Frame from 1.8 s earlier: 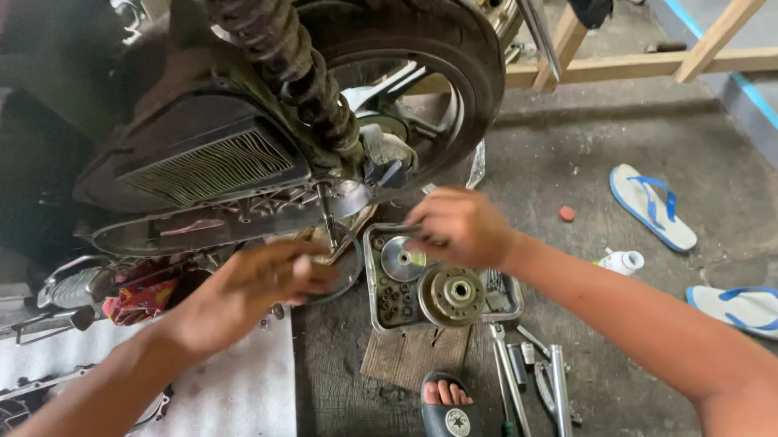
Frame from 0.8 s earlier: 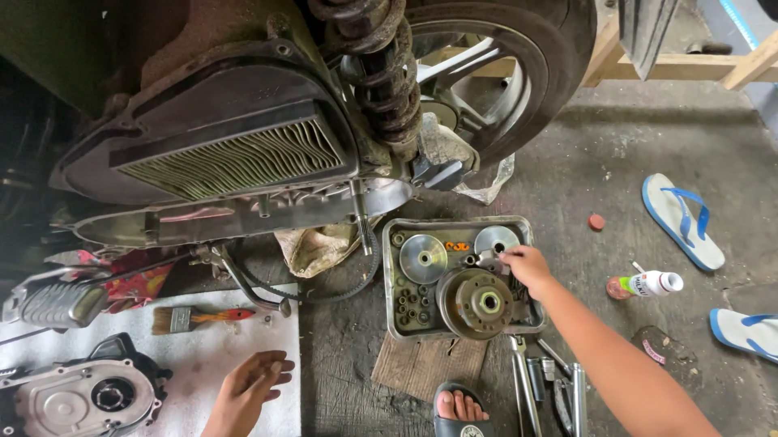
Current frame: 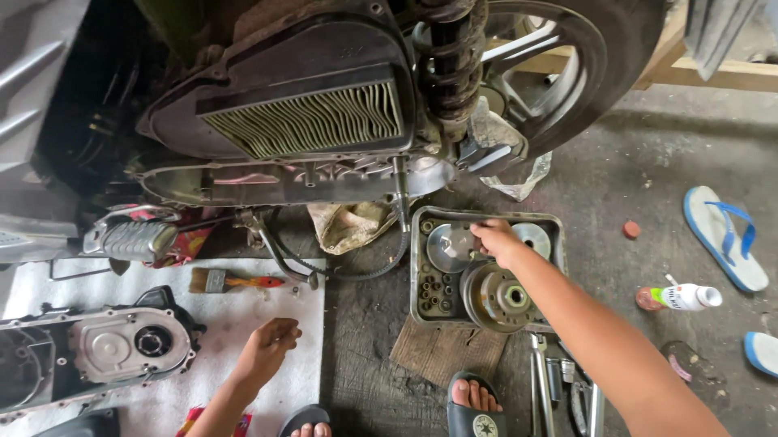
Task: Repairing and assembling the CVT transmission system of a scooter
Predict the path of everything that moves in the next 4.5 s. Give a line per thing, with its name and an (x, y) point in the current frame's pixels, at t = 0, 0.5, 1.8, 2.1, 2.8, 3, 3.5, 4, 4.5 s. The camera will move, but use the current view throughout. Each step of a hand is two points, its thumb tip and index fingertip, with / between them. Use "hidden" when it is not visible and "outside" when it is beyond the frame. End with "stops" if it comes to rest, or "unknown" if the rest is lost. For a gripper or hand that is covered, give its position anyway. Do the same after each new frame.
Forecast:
notched metal ramp plate: (459, 242) (448, 235) (444, 246) stops
round variator pulley with roller slots: (530, 242) (530, 242) (542, 241) (509, 240) (342, 371) (339, 359) (352, 378) (333, 351) (328, 358)
left hand: (294, 335)/(298, 326) (301, 330)/(306, 321) (296, 326)/(302, 317) (336, 336)/(326, 300) (373, 410)/(331, 308) (376, 399)/(333, 297) (369, 419)/(347, 325) (362, 389)/(323, 303) (361, 392)/(323, 307)
right hand: (473, 226)/(470, 230) (462, 227)/(461, 228) (524, 239)/(555, 230) (513, 238)/(510, 210) (421, 304)/(382, 310) (393, 330)/(381, 294) (387, 365)/(368, 353) (450, 269)/(444, 256) (440, 261)/(437, 255)

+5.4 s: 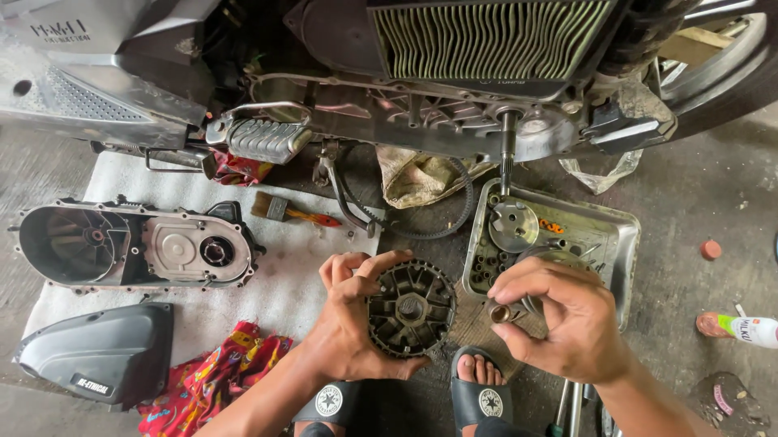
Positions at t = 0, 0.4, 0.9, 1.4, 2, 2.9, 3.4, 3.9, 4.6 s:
round variator pulley with roller slots: (411, 308) (422, 301) (426, 304) (416, 298) (405, 288) (402, 287) (434, 316) (436, 321) (426, 308)
small cylindrical roller weight: (500, 313) (449, 292) (441, 287) hidden hidden hidden hidden hidden hidden
small cylindrical roller weight: hidden hidden hidden hidden hidden (505, 255) (459, 284) (436, 298) hidden
left hand: (420, 358)/(375, 289) (439, 355)/(416, 257) (445, 348)/(403, 307) (423, 344)/(408, 249) (428, 329)/(376, 276) (416, 337)/(379, 265) (433, 374)/(427, 288) (444, 369)/(410, 307) (428, 362)/(422, 267)
right hand: (499, 331)/(500, 303) (453, 305)/(452, 278) (442, 296)/(450, 277) (508, 217)/(507, 209) (489, 258)/(482, 249) (518, 263)/(495, 252) (464, 296)/(461, 275) (449, 303)/(443, 289) (504, 229)/(498, 223)

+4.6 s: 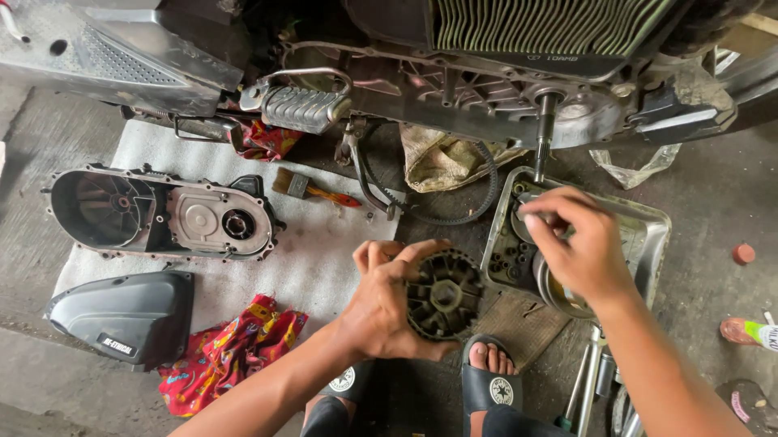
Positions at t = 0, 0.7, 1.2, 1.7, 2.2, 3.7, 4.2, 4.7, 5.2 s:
round variator pulley with roller slots: (444, 294) (428, 278) (430, 277) (429, 278) (429, 276) (431, 276) (426, 273) (426, 278) (432, 277)
small cylindrical roller weight: hidden (500, 249) (479, 275) hidden hidden hidden hidden hidden hidden
small cylindrical roller weight: hidden hidden hidden hidden (497, 264) (448, 297) hidden hidden hidden
left hand: (443, 348)/(442, 253) (433, 328)/(421, 235) (453, 320)/(400, 259) (453, 320)/(398, 260) (449, 323)/(393, 259) (444, 322)/(405, 247) (448, 317)/(394, 257) (444, 324)/(390, 261) (443, 329)/(420, 227)
right hand: (527, 218)/(522, 212) (492, 255)/(494, 242) (477, 281)/(476, 269) (483, 280)/(477, 277) (508, 271)/(498, 258) (467, 316)/(451, 297) (523, 238)/(514, 231) (506, 269)/(499, 257) (457, 282)/(456, 263)

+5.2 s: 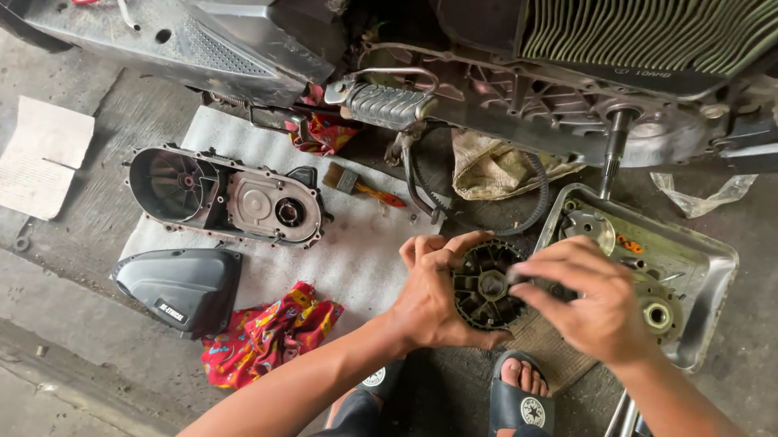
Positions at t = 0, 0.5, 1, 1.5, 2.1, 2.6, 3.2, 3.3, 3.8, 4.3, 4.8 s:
round variator pulley with roller slots: (491, 284) (492, 284) (496, 282) (494, 275) (494, 285) (490, 288) (401, 261) (392, 257) (394, 259) (383, 252) (383, 252)
small cylindrical roller weight: (514, 278) (477, 285) hidden hidden hidden hidden hidden hidden hidden hidden hidden
small cylindrical roller weight: hidden hidden hidden hidden (512, 301) (484, 292) hidden hidden hidden hidden hidden
left hand: (498, 338)/(484, 233) (504, 328)/(469, 247) (496, 332)/(490, 233) (512, 322)/(458, 261) (502, 334)/(486, 235) (498, 334)/(463, 268) (414, 285)/(388, 233) (406, 283)/(377, 233) (404, 269)/(403, 244) (442, 264)/(460, 242) (467, 270)/(476, 260)
right hand: (517, 292)/(518, 272) (484, 298)/(480, 281) (595, 223)/(598, 217) (562, 273)/(557, 261) (515, 309)/(515, 295) (500, 313)/(488, 309) (518, 312)/(513, 302) (506, 319)/(502, 315) (479, 324)/(480, 319) (558, 255)/(579, 218) (565, 250)/(592, 218)

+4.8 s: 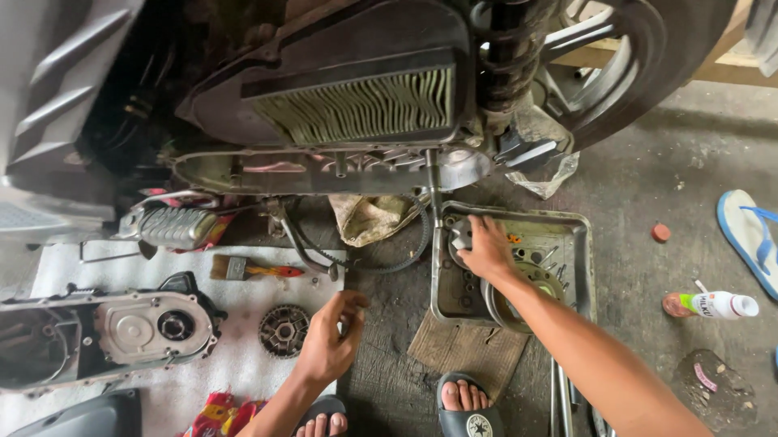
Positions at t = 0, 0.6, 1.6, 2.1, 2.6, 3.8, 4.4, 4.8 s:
notched metal ramp plate: (462, 240) (365, 326) (353, 324) (351, 326) (343, 321) (345, 352) (346, 360) (337, 376)
orange plastic slider piece: (491, 243) (491, 243) (488, 238) (488, 238) (503, 225) (406, 290) (409, 304) (383, 324)
orange plastic slider piece: (514, 239) (514, 239) hidden hidden hidden (432, 304) hidden hidden
left hand: (361, 319)/(366, 305) (365, 320)/(368, 306) (339, 326)/(345, 314) (337, 328)/(344, 315) (329, 323)/(336, 311) (348, 344)/(351, 322) (352, 349)/(353, 325) (369, 347)/(366, 332)
right hand: (462, 251)/(473, 215) (381, 339)/(377, 301) (489, 247)/(489, 231) (490, 243)/(486, 237) (510, 226)/(507, 217) (419, 275)/(406, 276) (418, 292)/(408, 294) (393, 317)/(387, 309)

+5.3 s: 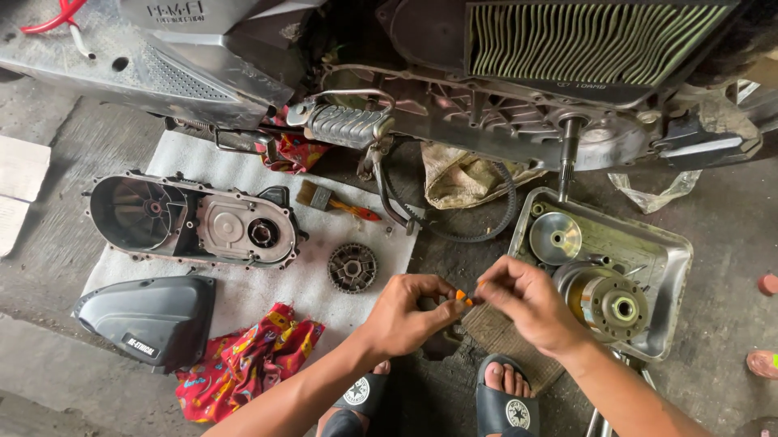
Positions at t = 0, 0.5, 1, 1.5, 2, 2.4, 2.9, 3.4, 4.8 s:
notched metal ramp plate: (441, 325) (446, 322) (451, 302) (455, 309) (457, 311) (455, 306) (451, 283) (465, 301) (462, 285)
orange plastic slider piece: (462, 297) (467, 291) (483, 278) (482, 289) (481, 296) (477, 289) (444, 256) (452, 274) (437, 264)
orange plastic slider piece: hidden (507, 294) (521, 285) (521, 287) (518, 279) (517, 272) (515, 265) (519, 268) (491, 273)
left hand: (457, 311)/(456, 311) (458, 294)/(457, 312) (443, 293)/(452, 282) (456, 306)/(461, 291) (459, 307)/(463, 292) (456, 298)/(465, 283) (444, 300)/(454, 246) (458, 308)/(458, 269) (453, 298)/(439, 261)
right hand: (483, 295)/(479, 290) (474, 301)/(469, 304) (485, 281)/(482, 280) (482, 290)/(478, 290) (486, 287)/(483, 298) (480, 283)/(478, 292) (517, 275)/(513, 257) (518, 272)/(520, 259) (503, 278)/(493, 274)

